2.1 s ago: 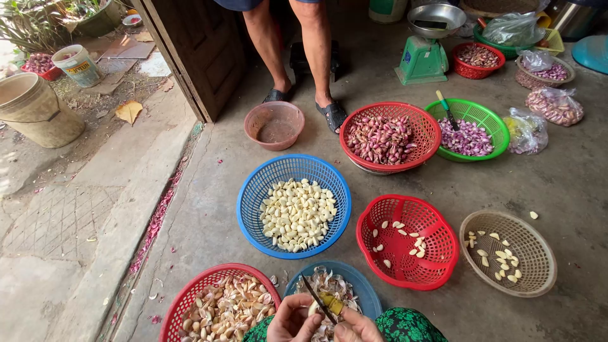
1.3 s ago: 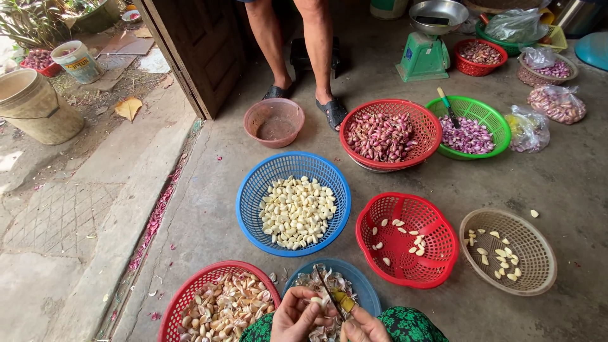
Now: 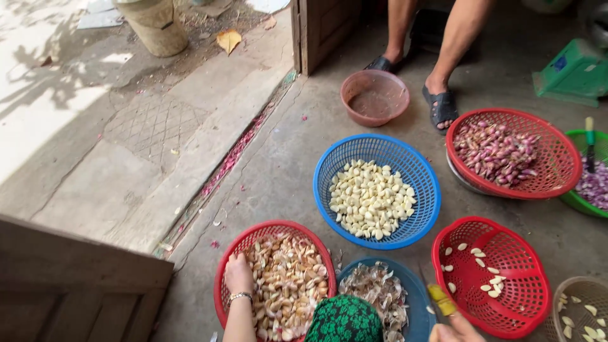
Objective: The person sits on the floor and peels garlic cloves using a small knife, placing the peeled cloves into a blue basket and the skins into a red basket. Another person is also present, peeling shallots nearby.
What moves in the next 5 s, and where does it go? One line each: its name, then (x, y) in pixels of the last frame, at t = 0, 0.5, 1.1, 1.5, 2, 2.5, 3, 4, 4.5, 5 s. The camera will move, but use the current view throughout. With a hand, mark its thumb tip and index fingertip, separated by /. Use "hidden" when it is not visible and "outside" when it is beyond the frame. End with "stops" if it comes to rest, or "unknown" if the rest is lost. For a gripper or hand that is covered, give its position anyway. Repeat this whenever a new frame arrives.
small knife with green handle: (436, 309) (384, 293) (387, 318) (397, 315) (432, 331) (427, 323) (393, 322) (397, 331) (417, 341) outside
garlic clove: hidden (286, 257) (362, 287) (372, 288) (384, 300) (382, 303) (376, 301) (388, 312) (394, 315) hidden
left hand: (244, 260)/(243, 259) (285, 265)/(284, 255) (364, 294)/(362, 282) (375, 302)/(371, 285) (381, 306)/(387, 289) (379, 310)/(381, 296) (375, 307)/(373, 277) (385, 320)/(384, 297) (393, 330)/(396, 292) (356, 248)/(365, 215)
right hand: (426, 330)/(420, 304) (389, 311)/(392, 290) (392, 334)/(386, 302) (403, 334)/(393, 303) (434, 326)/(415, 295) (422, 336)/(407, 299) (403, 341)/(390, 311) outside/(400, 314) outside/(410, 317) outside/(467, 329)

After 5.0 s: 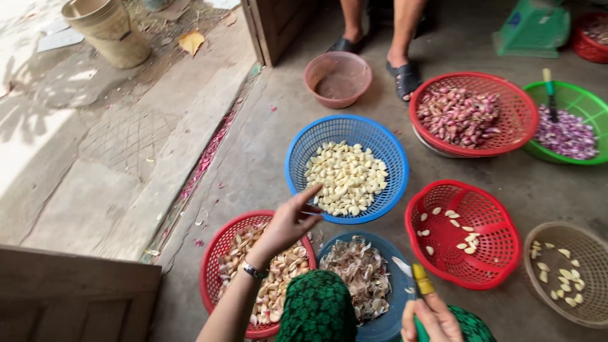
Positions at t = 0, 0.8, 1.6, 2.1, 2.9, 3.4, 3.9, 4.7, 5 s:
small knife with green handle: (416, 299) (403, 287) (337, 294) (349, 291) (352, 284) (364, 286) (384, 291) (369, 287) (373, 294)
garlic clove: hidden hidden hidden hidden (336, 273) (340, 278) (344, 280) (353, 283) (355, 279)
left hand: (314, 221)/(319, 189) (288, 249)/(284, 250) (317, 288)/(321, 274) (339, 286)/(341, 279) (337, 287)/(329, 267) (335, 287)/(333, 260) (338, 276)/(338, 251) (356, 289)/(354, 259) (354, 289)/(354, 274)
right hand: (421, 309)/(423, 281) (405, 279)/(397, 251) (346, 310)/(336, 285) (358, 308)/(349, 286) (360, 299)/(349, 273) (367, 297)/(352, 273) (386, 295)/(375, 266) (373, 299)/(361, 274) (374, 300)/(363, 272)

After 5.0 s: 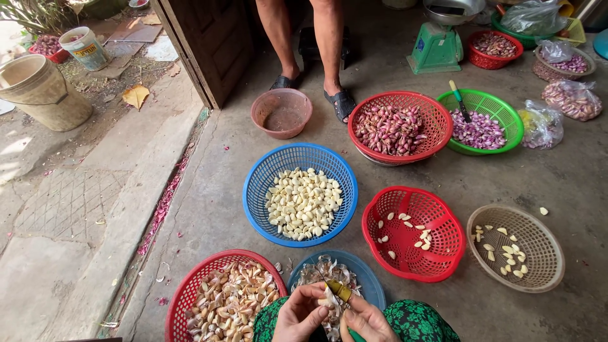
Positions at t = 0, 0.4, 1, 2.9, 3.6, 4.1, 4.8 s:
small knife with green handle: (344, 312) (346, 309) (337, 307) hidden (341, 309) (369, 308) (339, 301)
garlic clove: (325, 301) (321, 298) (312, 296) (316, 314) (315, 301) hidden hidden
left hand: (326, 312)/(323, 297) (327, 309)/(321, 294) (315, 305)/(314, 294) (308, 308)/(312, 298) (314, 310)/(312, 295) (215, 286)/(214, 282) (227, 324)/(226, 318)
right hand: (345, 317)/(331, 293) (349, 317)/(335, 295) (347, 326)/(340, 309) unknown

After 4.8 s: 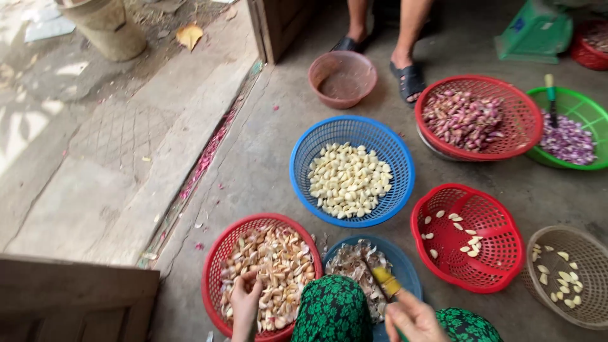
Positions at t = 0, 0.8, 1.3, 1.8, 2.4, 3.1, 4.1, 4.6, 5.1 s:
small knife with green handle: (383, 293) (367, 312) (406, 311) (366, 318) (379, 318) (380, 316) (406, 310) (370, 317) (357, 320)
garlic clove: (257, 276) (339, 291) (345, 298) (346, 300) (353, 300) (364, 305) hidden hidden hidden
garlic clove: hidden hidden hidden hidden hidden hidden hidden (257, 299) (341, 297)
left hand: (260, 282)/(258, 277) (337, 299)/(335, 285) (348, 306)/(349, 283) (342, 303)/(342, 295) (355, 315)/(353, 287) (361, 310)/(361, 298) (241, 310)/(239, 307) (256, 303)/(252, 288) (338, 314)/(336, 289)
right hand: (390, 312)/(380, 287) (374, 332)/(361, 300) (404, 324)/(385, 287) (377, 337)/(359, 308) (386, 335)/(369, 306) (392, 335)/(378, 299) (416, 330)/(401, 303) (380, 336)/(367, 307) (370, 341)/(355, 308)

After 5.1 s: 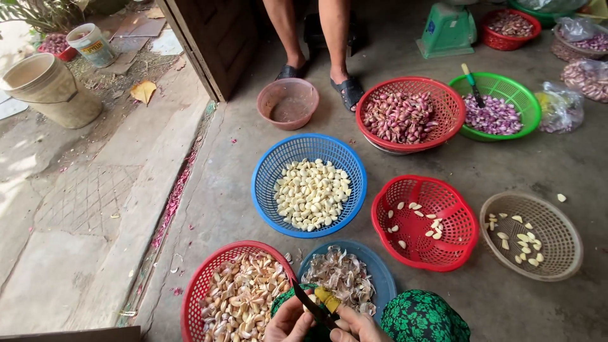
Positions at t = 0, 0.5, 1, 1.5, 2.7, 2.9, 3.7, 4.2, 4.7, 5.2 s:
small knife with green handle: (322, 316) (326, 316) (358, 312) (341, 316) (333, 319) (332, 318) (366, 300) (327, 295) (326, 301) (325, 306)
garlic clove: (310, 300) (312, 308) (312, 303) (326, 310) (311, 304) (316, 299) hidden hidden hidden hidden
left hand: (309, 317)/(305, 294) (312, 321)/(310, 298) (313, 316)/(307, 292) (323, 322)/(317, 303) (312, 307)/(309, 297) (316, 309)/(311, 300) (211, 333)/(212, 329) (223, 336)/(222, 324) (220, 333)/(217, 329) (261, 316)/(254, 307)
right hand: (335, 333)/(321, 306) (339, 332)/(323, 308) (361, 316)/(346, 286) (348, 328)/(332, 304) (343, 335)/(337, 312) (342, 335)/(337, 310) (376, 318)/(366, 292) (333, 309)/(324, 287) unknown

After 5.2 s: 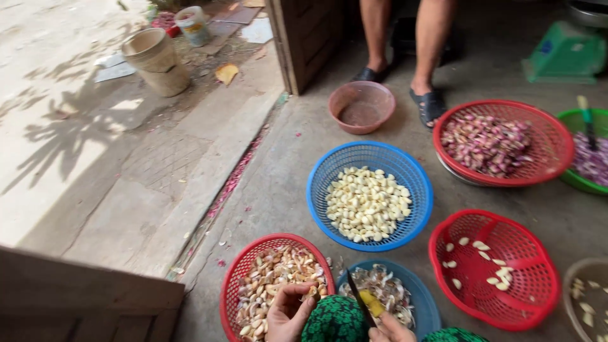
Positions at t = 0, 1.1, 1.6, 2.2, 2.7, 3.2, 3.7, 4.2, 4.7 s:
small knife with green handle: (367, 314) (387, 329) (377, 337) (371, 332) (408, 334) (399, 328) (375, 330) outside outside
garlic clove: (312, 292) (358, 310) (359, 317) (357, 318) hidden hidden hidden hidden hidden
garlic clove: hidden hidden hidden hidden hidden hidden (281, 304) (309, 315) (347, 329)
left hand: (311, 304)/(306, 293) (352, 319)/(354, 296) (358, 330)/(355, 293) (359, 326)/(359, 310) (374, 315)/(374, 307) (267, 321)/(269, 323) (285, 308)/(286, 299) outside/(338, 324) outside/(344, 320)
right hand: (375, 336)/(383, 313) (390, 339)/(377, 309) outside/(366, 323) outside/(374, 323) outside/(408, 318) outside/(395, 320) outside/(374, 317) outside/(351, 333) outside/(355, 341)

